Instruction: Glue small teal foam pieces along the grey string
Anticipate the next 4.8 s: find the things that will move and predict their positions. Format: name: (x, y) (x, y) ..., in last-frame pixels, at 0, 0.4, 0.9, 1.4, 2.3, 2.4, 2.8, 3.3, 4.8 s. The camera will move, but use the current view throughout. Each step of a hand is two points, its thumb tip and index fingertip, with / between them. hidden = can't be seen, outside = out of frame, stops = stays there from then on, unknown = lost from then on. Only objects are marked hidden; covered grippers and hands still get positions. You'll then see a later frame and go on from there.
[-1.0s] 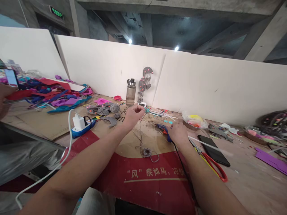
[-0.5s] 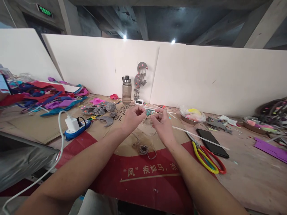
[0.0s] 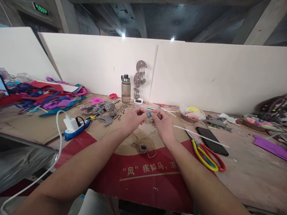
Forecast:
blue hot glue gun: hidden hidden hidden hidden hidden (160, 125) (161, 122) (161, 106) (156, 108)
small teal foam piece: (149, 114) (150, 115) (149, 117) (150, 119) (122, 94) (123, 94) (133, 100) (136, 101) (137, 102)
left hand: (148, 114)/(146, 114) (148, 114)/(148, 117) (148, 117)/(147, 118) (152, 118)/(150, 118) (121, 93)/(120, 96) (122, 93)/(121, 96) (133, 98)/(132, 100) (136, 101)/(134, 102) (139, 102)/(136, 103)
right hand: (152, 113)/(151, 113) (153, 113)/(152, 116) (151, 115)/(150, 117) (152, 116)/(151, 117) (148, 123)/(146, 129) (159, 117)/(160, 125) (160, 124)/(165, 127) (155, 115)/(158, 109) (153, 116)/(155, 108)

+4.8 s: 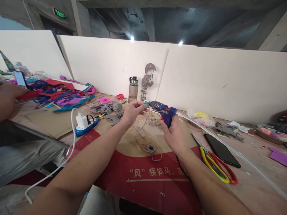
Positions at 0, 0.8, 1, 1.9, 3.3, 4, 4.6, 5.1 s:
blue hot glue gun: (165, 112) (164, 112) (166, 111) (168, 126) hidden hidden hidden hidden
small teal foam piece: (147, 105) (147, 105) (147, 104) (148, 106) (158, 118) (157, 121) (160, 121) (160, 122)
left hand: (148, 104)/(144, 106) (148, 105)/(144, 106) (148, 105)/(144, 105) (149, 107)/(146, 107) (158, 118)/(156, 118) (159, 121)/(158, 122) (140, 109)/(138, 112) (151, 116)/(146, 115)
right hand: (162, 119)/(164, 112) (162, 120)/(164, 111) (163, 120)/(165, 111) (168, 125)/(173, 127) (162, 117)/(163, 118) (161, 119)/(159, 120) (163, 119)/(162, 121) (163, 120)/(162, 123)

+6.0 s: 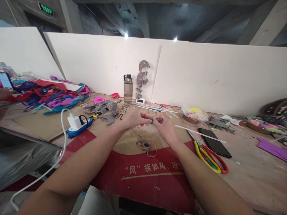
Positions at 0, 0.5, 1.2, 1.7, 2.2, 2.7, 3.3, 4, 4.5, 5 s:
blue hot glue gun: hidden hidden (166, 124) (163, 123) (166, 105) (159, 107) (157, 109) stops
small teal foam piece: (152, 120) (150, 119) (134, 100) (137, 101) (138, 102) (140, 103) stops
left hand: (152, 123)/(153, 122) (148, 119)/(148, 119) (134, 100)/(132, 101) (137, 100)/(135, 102) (138, 102)/(136, 105) (140, 103)/(138, 105) (142, 105)/(139, 105) stops
right hand: (154, 119)/(153, 122) (153, 120)/(152, 117) (147, 123)/(146, 127) (161, 126)/(165, 129) (162, 114)/(164, 110) (156, 117)/(159, 107) (156, 117)/(158, 109) (155, 118)/(157, 111) stops

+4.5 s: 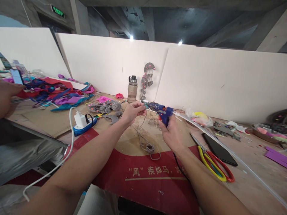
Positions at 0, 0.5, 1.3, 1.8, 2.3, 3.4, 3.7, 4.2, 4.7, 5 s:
blue hot glue gun: (162, 112) (162, 112) (163, 112) (166, 111) (163, 126) hidden hidden hidden hidden hidden
small teal foam piece: (146, 106) (146, 106) (147, 106) (146, 105) (147, 107) (157, 119) (157, 120) (158, 122) stops
left hand: (147, 107)/(144, 107) (148, 107)/(144, 107) (148, 107)/(144, 107) (147, 107)/(143, 107) (147, 108)/(144, 109) (156, 120)/(156, 120) (157, 121)/(156, 122) (158, 122)/(158, 122) (154, 124)/(154, 123) (157, 125)/(155, 124)
right hand: (160, 120)/(162, 114) (160, 120)/(162, 114) (160, 121)/(162, 113) (163, 120)/(165, 113) (165, 125)/(172, 130) (161, 118)/(160, 117) (160, 118)/(159, 120) (160, 119)/(159, 122) (158, 121)/(157, 125) (159, 122)/(159, 125)

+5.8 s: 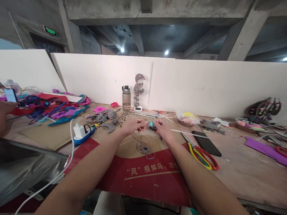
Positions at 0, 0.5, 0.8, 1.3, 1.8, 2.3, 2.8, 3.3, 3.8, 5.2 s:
small teal foam piece: (151, 124) (151, 124) (151, 124) (149, 127) (149, 125) (147, 123) (142, 118) (125, 106) (134, 109) (138, 111)
left hand: (147, 123)/(145, 128) (144, 121)/(142, 123) (140, 118)/(140, 125) (148, 128)/(149, 126) (148, 126)/(148, 126) (146, 123)/(145, 123) (141, 118)/(140, 119) (126, 107)/(123, 108) (133, 109)/(130, 110) (139, 112)/(136, 113)
right hand: (153, 121)/(154, 125) (153, 121)/(154, 125) (153, 122)/(155, 126) (151, 126)/(150, 128) (150, 127)/(150, 120) (151, 125)/(150, 125) (151, 123)/(152, 128) (152, 122)/(153, 126) (158, 132)/(163, 134) unknown

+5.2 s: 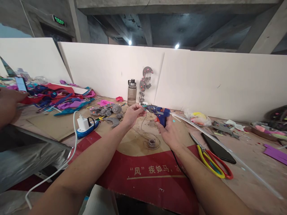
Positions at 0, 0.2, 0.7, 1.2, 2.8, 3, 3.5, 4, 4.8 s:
blue hot glue gun: hidden (160, 113) (160, 113) (160, 113) (165, 127) (161, 126) hidden hidden hidden
small teal foam piece: (145, 107) (145, 107) (145, 107) (145, 107) (147, 109) (150, 110) (153, 113) (154, 115) (155, 117)
left hand: (146, 108)/(142, 109) (146, 108)/(142, 109) (146, 108)/(142, 109) (146, 109)/(142, 109) (147, 110)/(144, 111) (149, 113)/(146, 113) (152, 116)/(149, 115) (152, 117)/(151, 117) (151, 119)/(151, 119)

